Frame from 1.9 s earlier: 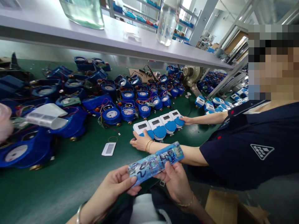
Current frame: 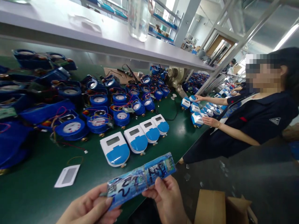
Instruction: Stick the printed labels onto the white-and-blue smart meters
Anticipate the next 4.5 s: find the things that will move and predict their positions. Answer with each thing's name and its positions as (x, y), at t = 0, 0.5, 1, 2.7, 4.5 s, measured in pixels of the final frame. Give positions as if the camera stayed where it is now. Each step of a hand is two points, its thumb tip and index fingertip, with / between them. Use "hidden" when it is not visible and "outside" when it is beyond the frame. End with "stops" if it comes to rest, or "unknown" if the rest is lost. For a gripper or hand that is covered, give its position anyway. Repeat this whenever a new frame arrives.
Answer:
taped blue-and-white cards with black handwriting: (142, 180) (173, 136) (171, 138) (193, 154) hidden
right hand: (158, 178)/(152, 177) (183, 134)/(180, 136) (181, 132)/(178, 135) (201, 145)/(198, 144) unknown

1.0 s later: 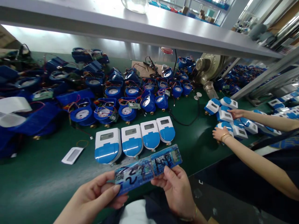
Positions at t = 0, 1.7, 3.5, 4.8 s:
taped blue-and-white cards with black handwriting: (149, 170) outside hidden (125, 120)
right hand: (166, 168)/(162, 170) outside unknown

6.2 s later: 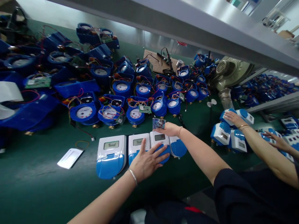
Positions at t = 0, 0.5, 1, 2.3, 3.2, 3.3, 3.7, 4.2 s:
taped blue-and-white cards with black handwriting: (159, 124) (169, 116) (181, 118) outside hidden hidden hidden outside
left hand: (164, 165)/(171, 155) (169, 167)/(174, 154) (182, 155)/(189, 149) outside unknown
right hand: (156, 131)/(155, 131) (165, 121)/(162, 120) (178, 124)/(175, 125) outside unknown

